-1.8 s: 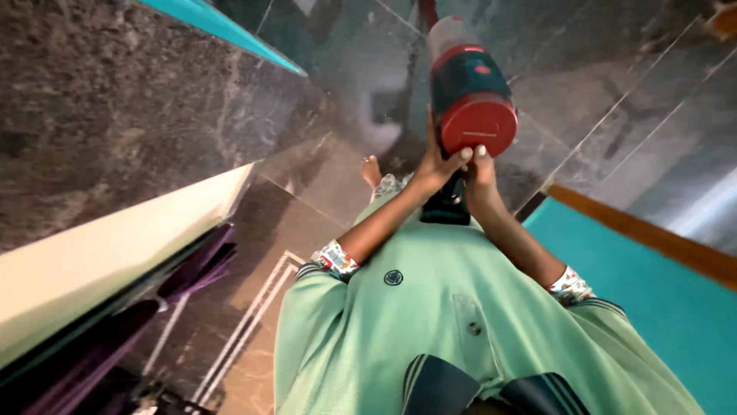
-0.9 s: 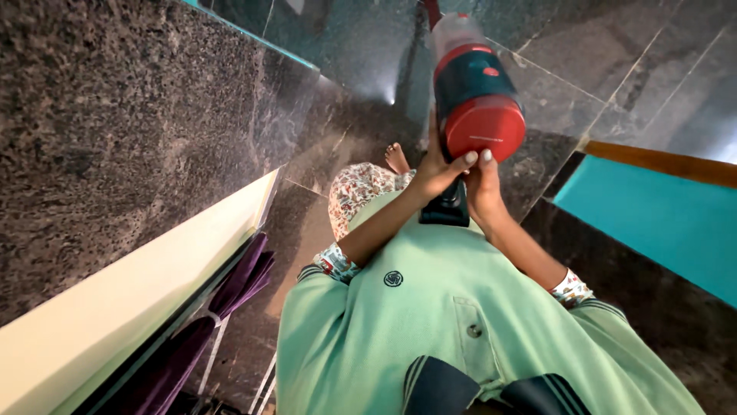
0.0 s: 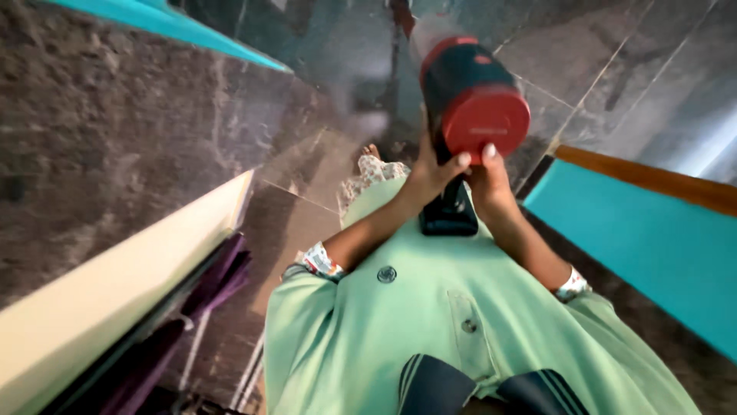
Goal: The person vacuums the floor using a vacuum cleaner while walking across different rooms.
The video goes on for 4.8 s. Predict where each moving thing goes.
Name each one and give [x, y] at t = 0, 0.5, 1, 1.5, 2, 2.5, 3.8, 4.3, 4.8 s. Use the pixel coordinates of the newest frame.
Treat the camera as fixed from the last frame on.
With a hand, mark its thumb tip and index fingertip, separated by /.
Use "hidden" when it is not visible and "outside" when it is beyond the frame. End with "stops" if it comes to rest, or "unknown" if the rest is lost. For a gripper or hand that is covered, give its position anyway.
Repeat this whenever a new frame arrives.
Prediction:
red and black stick vacuum cleaner: [465, 88] [470, 41] [466, 19] outside outside outside outside outside outside
left hand: [468, 155]/[424, 102] [490, 102]/[431, 72] [489, 77]/[425, 59] [500, 46]/[429, 40] [521, 4]/[439, 24] outside/[443, 17] outside outside outside
right hand: [494, 153]/[467, 144] [504, 95]/[475, 98] [505, 70]/[476, 73] [518, 42]/[484, 43] [526, 5]/[497, 13] outside outside outside outside

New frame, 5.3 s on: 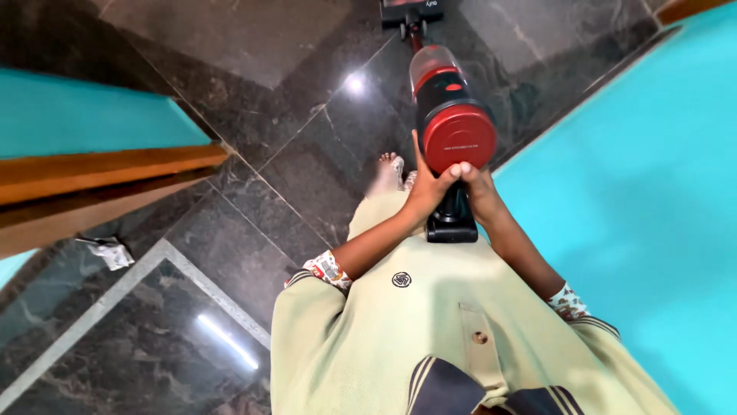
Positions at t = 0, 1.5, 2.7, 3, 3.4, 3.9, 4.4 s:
red and black stick vacuum cleaner: [448, 104] outside outside outside outside outside outside
left hand: [460, 167]/[410, 132] [610, 6]/[508, 23] outside outside outside outside outside
right hand: [466, 166]/[454, 143] [610, 6]/[565, 12] outside outside outside outside outside

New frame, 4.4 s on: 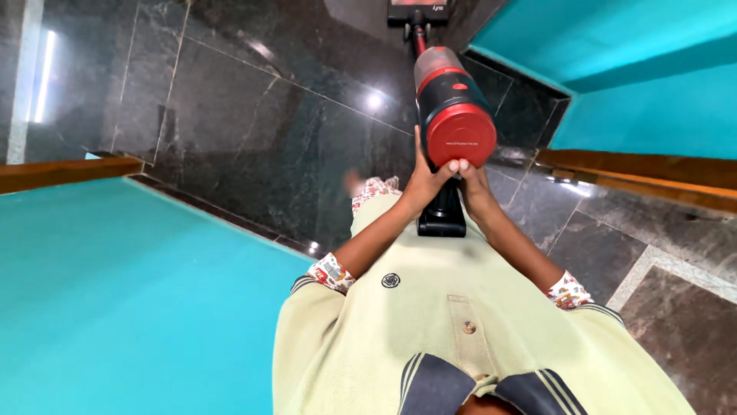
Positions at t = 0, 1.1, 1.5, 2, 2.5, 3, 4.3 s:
red and black stick vacuum cleaner: [451, 101] [415, 33] [425, 18] outside outside outside outside
left hand: [458, 162]/[415, 126] [412, 94]/[378, 59] [423, 81]/[387, 49] [479, 46]/[429, 25] [480, 28]/[438, 3] outside outside
right hand: [464, 161]/[457, 141] [416, 95]/[422, 79] [427, 84]/[425, 71] [482, 53]/[473, 42] [482, 36]/[477, 25] outside outside

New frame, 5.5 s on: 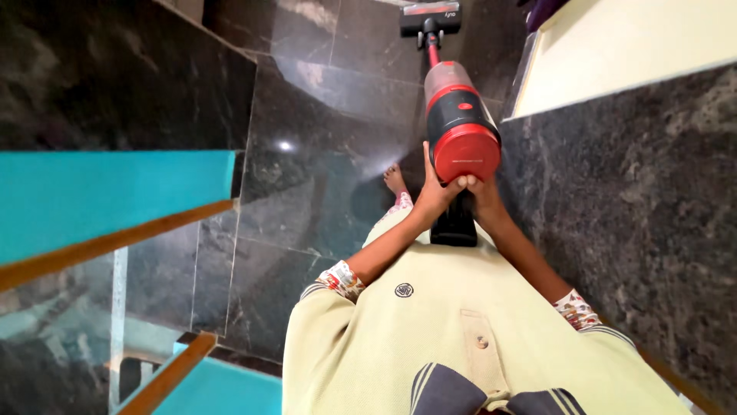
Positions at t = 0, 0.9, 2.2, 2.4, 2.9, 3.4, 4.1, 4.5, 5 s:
red and black stick vacuum cleaner: [457, 118] [479, 17] outside outside outside outside outside outside outside
left hand: [466, 179]/[422, 144] [496, 81]/[439, 63] outside outside outside outside outside outside outside
right hand: [471, 178]/[462, 157] [507, 72]/[486, 66] outside outside outside outside outside outside outside

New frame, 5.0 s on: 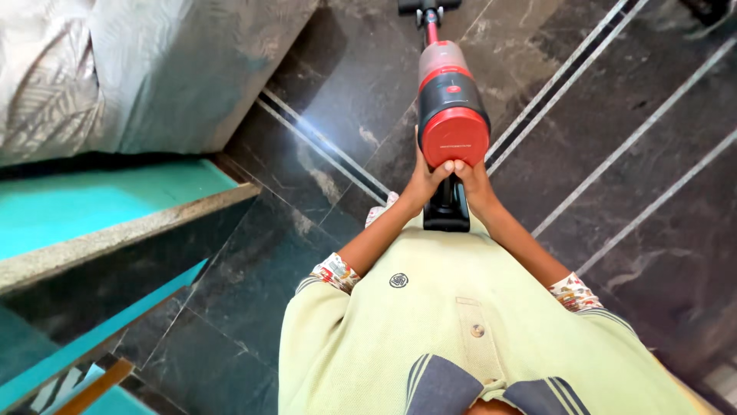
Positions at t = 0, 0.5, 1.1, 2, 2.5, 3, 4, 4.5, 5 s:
red and black stick vacuum cleaner: [450, 99] [470, 36] outside outside outside outside outside outside outside
left hand: [454, 162]/[417, 123] [479, 104]/[433, 74] [477, 47]/[431, 25] outside outside outside outside outside outside
right hand: [459, 162]/[456, 140] [484, 100]/[477, 83] [484, 44]/[479, 33] outside outside outside outside outside outside

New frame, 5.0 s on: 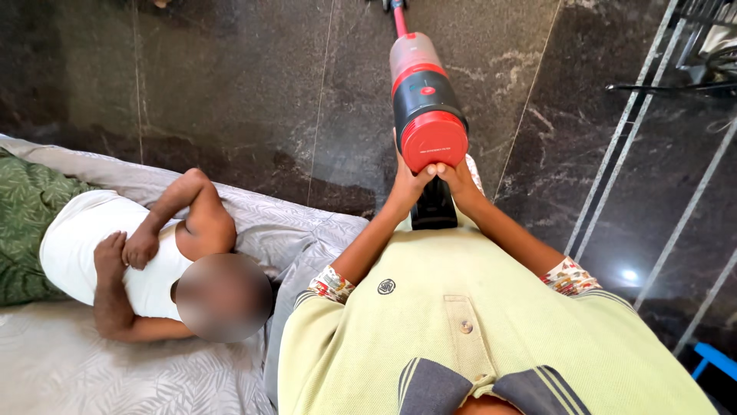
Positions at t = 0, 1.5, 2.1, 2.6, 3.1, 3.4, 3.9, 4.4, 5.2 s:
red and black stick vacuum cleaner: [426, 99] outside outside outside outside outside outside outside outside
left hand: [437, 168]/[399, 123] [414, 44]/[374, 20] outside outside outside outside outside outside outside
right hand: [438, 166]/[432, 147] [418, 43]/[418, 27] outside outside outside outside outside outside outside

